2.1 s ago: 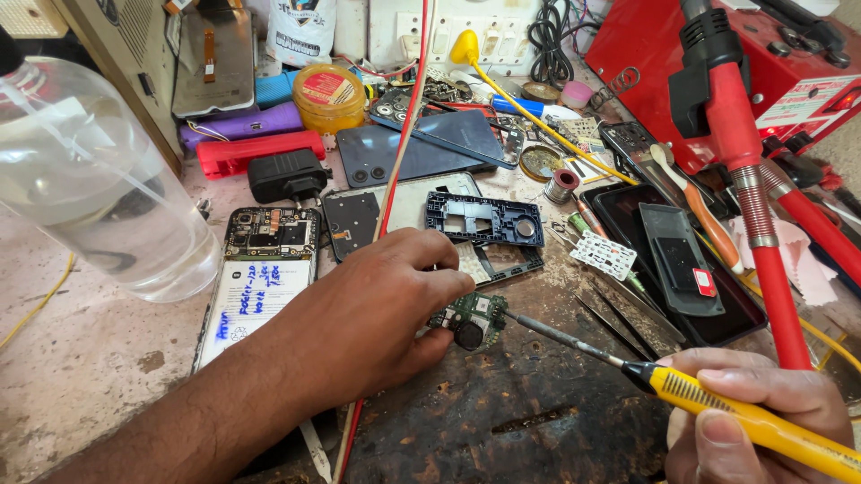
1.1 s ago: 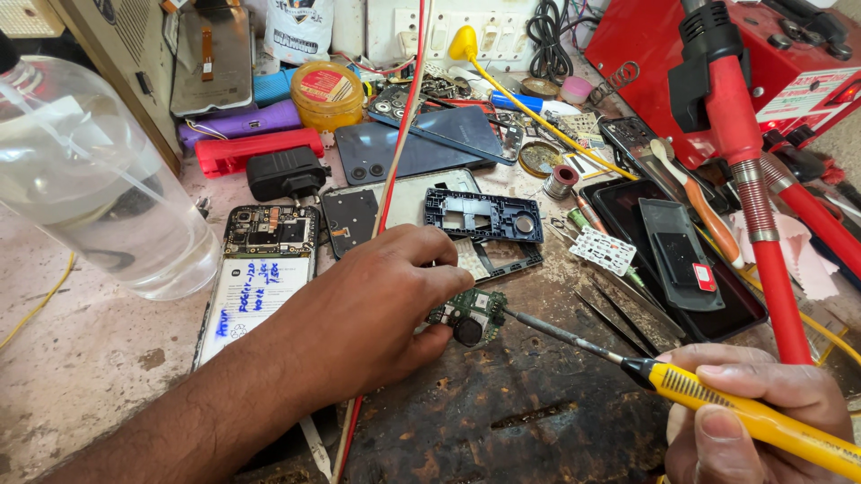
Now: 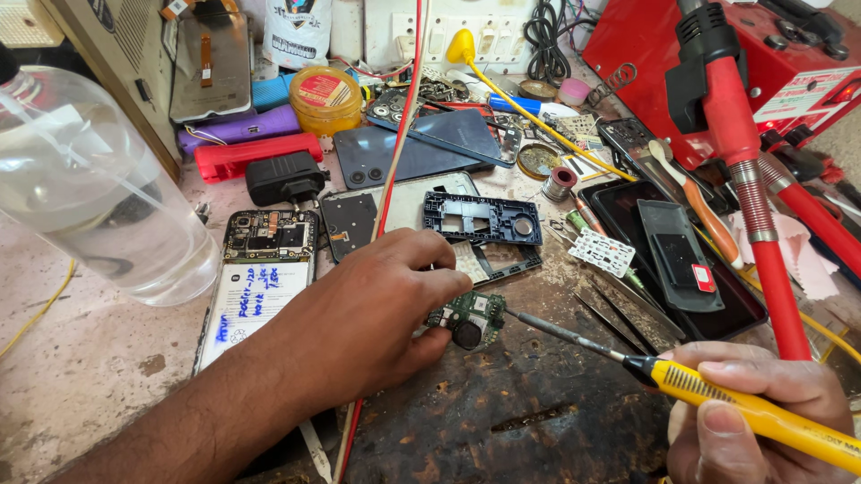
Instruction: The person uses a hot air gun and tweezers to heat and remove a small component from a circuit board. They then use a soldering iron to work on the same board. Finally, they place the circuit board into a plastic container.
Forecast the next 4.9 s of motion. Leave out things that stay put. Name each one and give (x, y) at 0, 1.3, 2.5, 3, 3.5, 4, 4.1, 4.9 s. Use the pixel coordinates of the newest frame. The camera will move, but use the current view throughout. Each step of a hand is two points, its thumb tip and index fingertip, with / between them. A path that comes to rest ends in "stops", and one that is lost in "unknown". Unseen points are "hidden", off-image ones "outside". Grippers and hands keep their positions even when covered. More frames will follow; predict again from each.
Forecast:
yellow soldering iron: (700, 390) (700, 395) (703, 397) (717, 398) outside (733, 0) (720, 10) (747, 34)
small green circuit board: (463, 320) (463, 320) (465, 321) (467, 325) (496, 349) (506, 342) (508, 343) (563, 327)
left hand: (438, 337)/(465, 288) (437, 339)/(464, 288) (437, 339)/(466, 289) (445, 345)/(466, 296) (479, 379)/(488, 319) (496, 373)/(492, 312) (497, 373)/(493, 312) (609, 378)/(574, 277)
right hand: (718, 397)/(732, 373) (718, 407)/(729, 391) (723, 407)/(733, 397) (743, 407)/(746, 393) (855, 52)/(860, 46) (696, 18)/(691, 38) (688, 28)/(684, 45) (626, 101)/(659, 101)

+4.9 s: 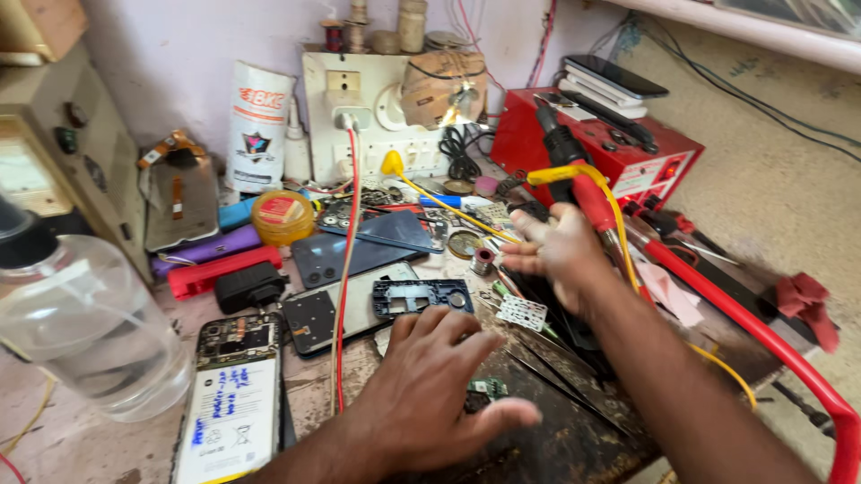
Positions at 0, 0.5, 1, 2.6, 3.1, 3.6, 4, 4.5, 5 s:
translucent plastic box with hinged lid: hidden hidden hidden hidden (654, 130) (409, 294) (353, 328) (349, 329) (354, 342)
tiny metal component: (449, 365) (449, 365) (449, 365) (449, 365) (449, 365) (449, 365) (449, 365) (465, 358) (481, 350)
left hand: (526, 419)/(495, 344) (595, 323)/(556, 312) (532, 298)/(543, 265) outside (470, 20)/(526, 65) (307, 311)/(299, 244) (244, 347)/(225, 263) (248, 360)/(221, 281) (255, 368)/(232, 294)
right hand: (516, 208)/(543, 203) (449, 404)/(430, 358) (583, 325)/(576, 283) unknown

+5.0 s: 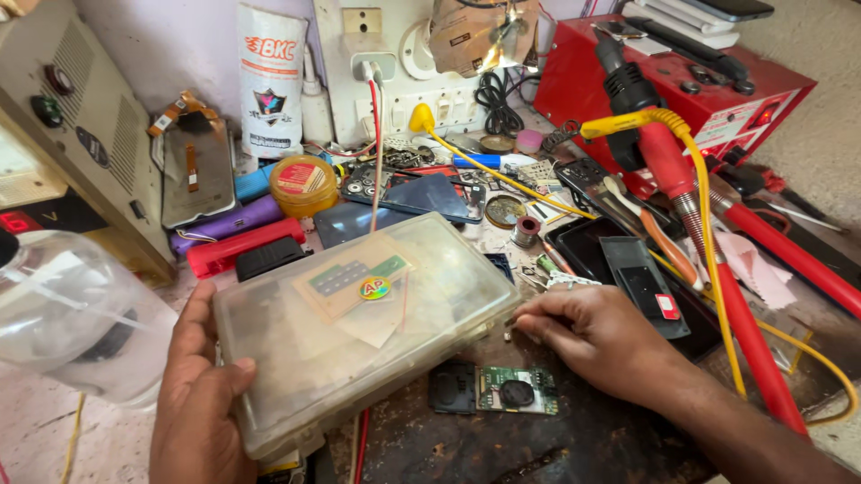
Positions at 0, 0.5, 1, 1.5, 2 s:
left hand: (245, 366)/(219, 277) (245, 370)/(217, 277) (224, 330)/(207, 283) (155, 358)/(206, 275) (230, 332)/(165, 272)
right hand: (529, 323)/(523, 315) (539, 346)/(526, 268) (519, 324)/(510, 288) (502, 183)/(497, 185) (432, 112)/(439, 103)

